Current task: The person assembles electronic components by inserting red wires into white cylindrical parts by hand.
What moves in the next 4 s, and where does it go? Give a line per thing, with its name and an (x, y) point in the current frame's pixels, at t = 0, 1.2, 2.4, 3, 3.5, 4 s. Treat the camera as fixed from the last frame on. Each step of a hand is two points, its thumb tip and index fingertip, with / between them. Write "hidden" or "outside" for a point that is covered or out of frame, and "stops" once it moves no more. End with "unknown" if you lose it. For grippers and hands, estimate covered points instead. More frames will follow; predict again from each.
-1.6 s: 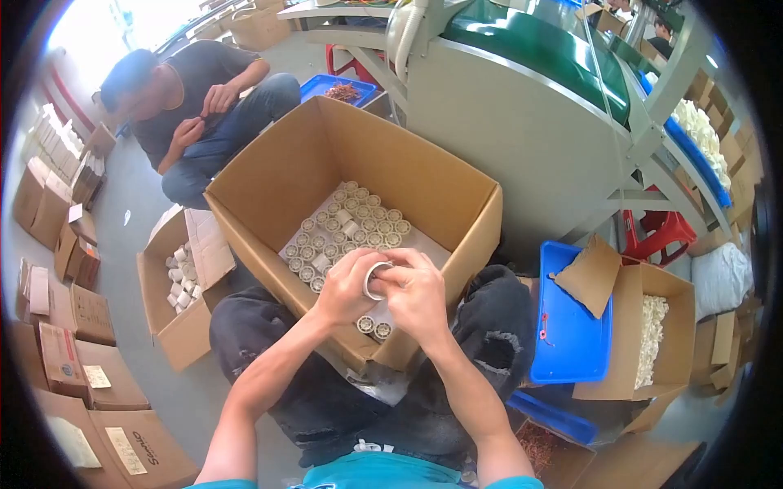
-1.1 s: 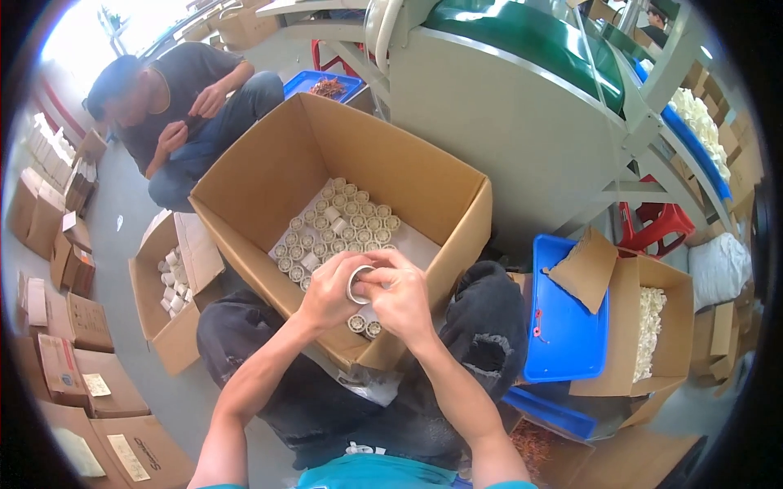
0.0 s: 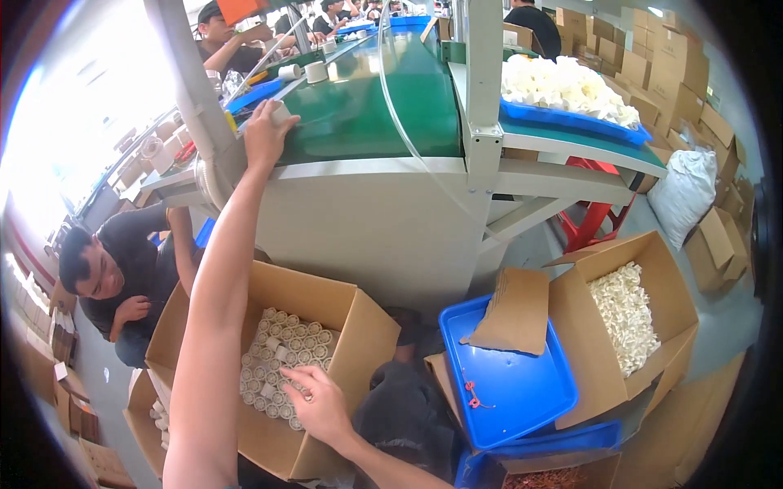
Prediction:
white cylindrical part: (280, 115) (244, 112) stops
white cylindrical part: hidden hidden (245, 358) (266, 395) (276, 398) (255, 417)
short red wire: (469, 385) (469, 385) (469, 385) (506, 371) (539, 356) (245, 412)
left hand: (298, 117)/(273, 96) (351, 379)/(351, 365) (236, 368)/(254, 344) (275, 398)/(277, 382) (287, 407)/(289, 384) (269, 442)/(278, 395)
right hand: (287, 387)/(283, 368) (305, 383)/(300, 366) (514, 369)/(520, 356) (480, 363)/(484, 356) (539, 350)/(548, 337) (281, 390)/(275, 376)

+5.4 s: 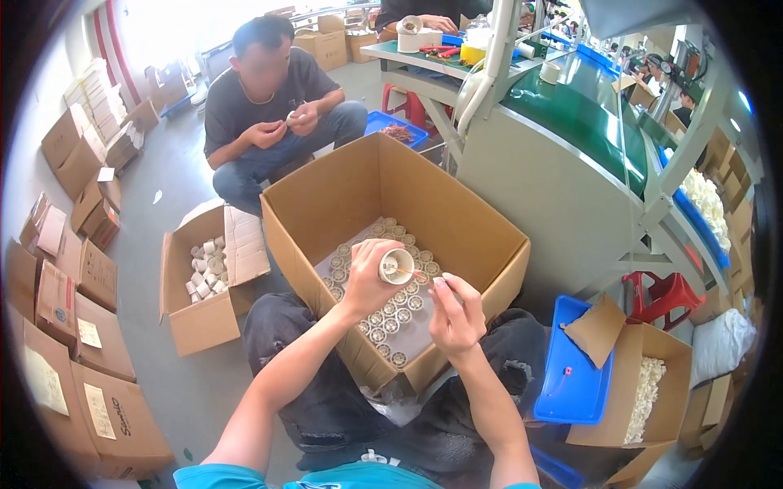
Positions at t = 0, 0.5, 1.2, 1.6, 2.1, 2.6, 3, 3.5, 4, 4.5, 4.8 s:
white cylindrical part: (395, 267) (397, 270) (414, 290) (420, 286) (420, 288) (426, 288) (419, 292) (420, 293) (473, 181) (558, 72) hidden
left hand: (414, 274)/(400, 248) (419, 280)/(404, 252) (420, 292)/(422, 268) (424, 289)/(425, 266) (427, 294)/(426, 273) (427, 295)/(427, 274) (429, 304)/(427, 280) (430, 311)/(433, 285) (481, 210)/(475, 166) (558, 91)/(547, 63) (565, 97)/(553, 57)
right hand: (432, 289)/(437, 279) (432, 285)/(436, 275) (412, 291)/(414, 280) (420, 287)/(418, 276) (419, 289)/(418, 280) (424, 288)/(421, 279) (421, 290)/(418, 282) (422, 293)/(421, 287) (479, 265)/(486, 251) (442, 281)/(450, 263) (450, 285)/(457, 263)

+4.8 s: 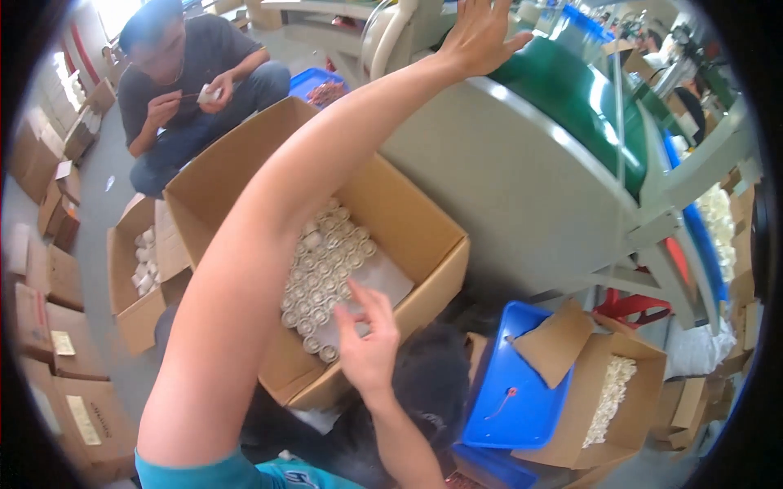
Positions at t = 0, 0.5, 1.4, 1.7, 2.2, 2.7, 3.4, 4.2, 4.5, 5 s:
white cylindrical part: hidden hidden (353, 238) (326, 284) (325, 306) (307, 299) (318, 300) (302, 273) (292, 266) (298, 294)
short red wire: (510, 394) (510, 394) (510, 394) (510, 382) (515, 332) (341, 276) (342, 297) (346, 302) (333, 322) (312, 356)
left hand: (532, 42)/outside (352, 277)/(359, 259) (356, 231)/(366, 228) (315, 264)/(343, 273) (330, 327)/(354, 290) (323, 330)/(328, 301) (330, 327)/(328, 304) (315, 287)/(313, 260) (296, 264)/(303, 248) (320, 315)/(302, 279)
right hand: (339, 309)/(349, 280) (296, 345)/(293, 325) (424, 319)/(432, 302) (514, 376)/(523, 369) (529, 327)/(535, 318) (353, 271)/(357, 256) (354, 293)/(354, 282) (380, 305)/(419, 252) (463, 253)/(544, 171) (349, 357)/(351, 340)

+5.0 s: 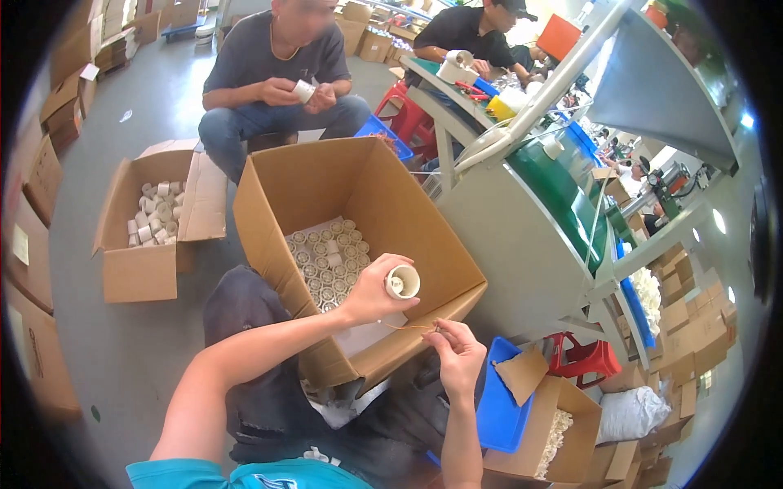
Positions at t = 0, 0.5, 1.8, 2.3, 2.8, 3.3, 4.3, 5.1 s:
white cylindrical part: (403, 282) (409, 293) (410, 306) (408, 306) (405, 298) (403, 297) (403, 293) (479, 245)
short red wire: (414, 326) (439, 320) hidden hidden hidden hidden hidden hidden
left hand: (416, 301)/(412, 272) (420, 301)/(415, 269) (419, 306)/(421, 284) (418, 310)/(423, 288) (417, 303)/(419, 281) (412, 301)/(417, 278) (408, 293)/(415, 271) (460, 263)/(463, 224)
right hand: (431, 334)/(435, 322) (443, 332)/(455, 321) (409, 304)/(410, 291) (411, 305)/(415, 292) (411, 293)/(411, 283) (406, 290)/(406, 279) (407, 283)/(404, 275) (459, 364)/(485, 351)

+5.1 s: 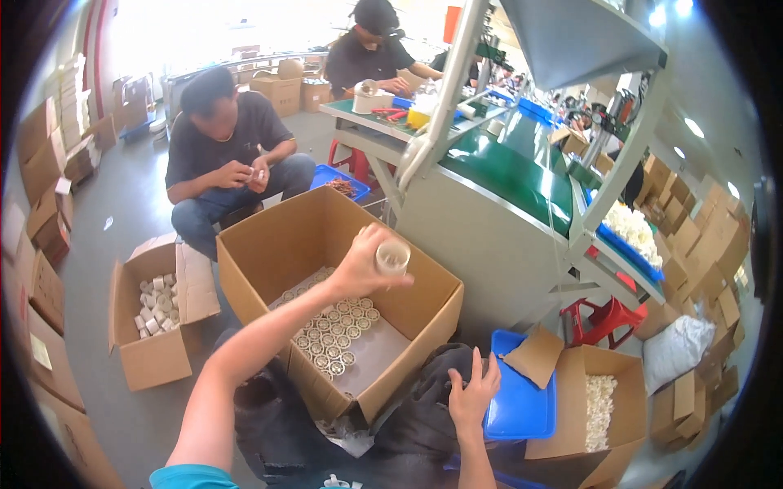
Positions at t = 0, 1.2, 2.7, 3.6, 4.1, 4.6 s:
white cylindrical part: (391, 257) (529, 155) (529, 155) (529, 155) (529, 155) hidden
left hand: (410, 278)/(400, 241) (380, 309)/(399, 278) (203, 364)/(279, 310) (159, 352)/(137, 257) (150, 286)/(137, 207) (358, 190)/(359, 131)
right hand: (452, 371)/(473, 351) (439, 388)/(460, 369) outside unknown

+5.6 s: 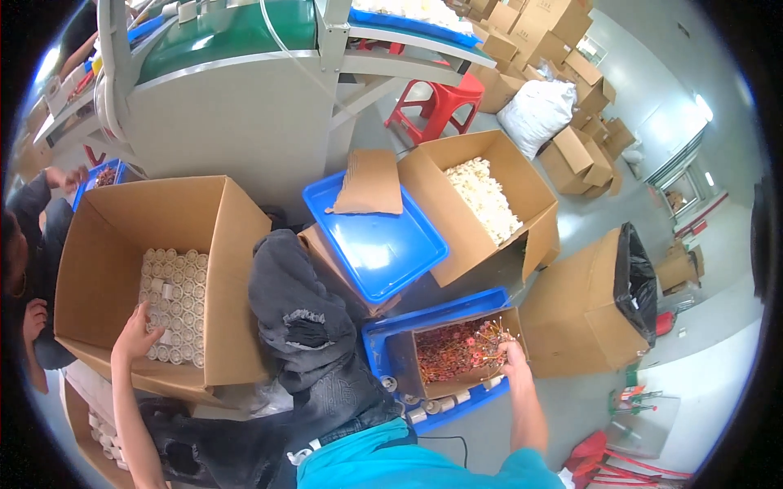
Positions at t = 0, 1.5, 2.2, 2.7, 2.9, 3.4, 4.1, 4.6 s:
white cylindrical part: hidden hidden hidden (193, 245) (141, 240) (179, 282) (154, 302) (143, 286)
bunch of red wires: (493, 346) (371, 238) stops
short red wire: hidden hidden hidden hidden (421, 215) (332, 160) (176, 268) (162, 230)
left hand: (158, 333)/(145, 299) (174, 314)/(167, 294) (232, 339)/(226, 326) (189, 252)/(195, 243) (131, 250)/(147, 231) (197, 287)/(188, 266) (176, 316)/(164, 293) (159, 292)/(134, 273)
right hand: (496, 350)/(492, 335) (401, 226)/(402, 211) (430, 254)/(428, 250) (437, 222)/(438, 213) (431, 219)/(430, 209) (361, 169)/(357, 156) (178, 269)/(167, 265) (182, 225)/(175, 217)

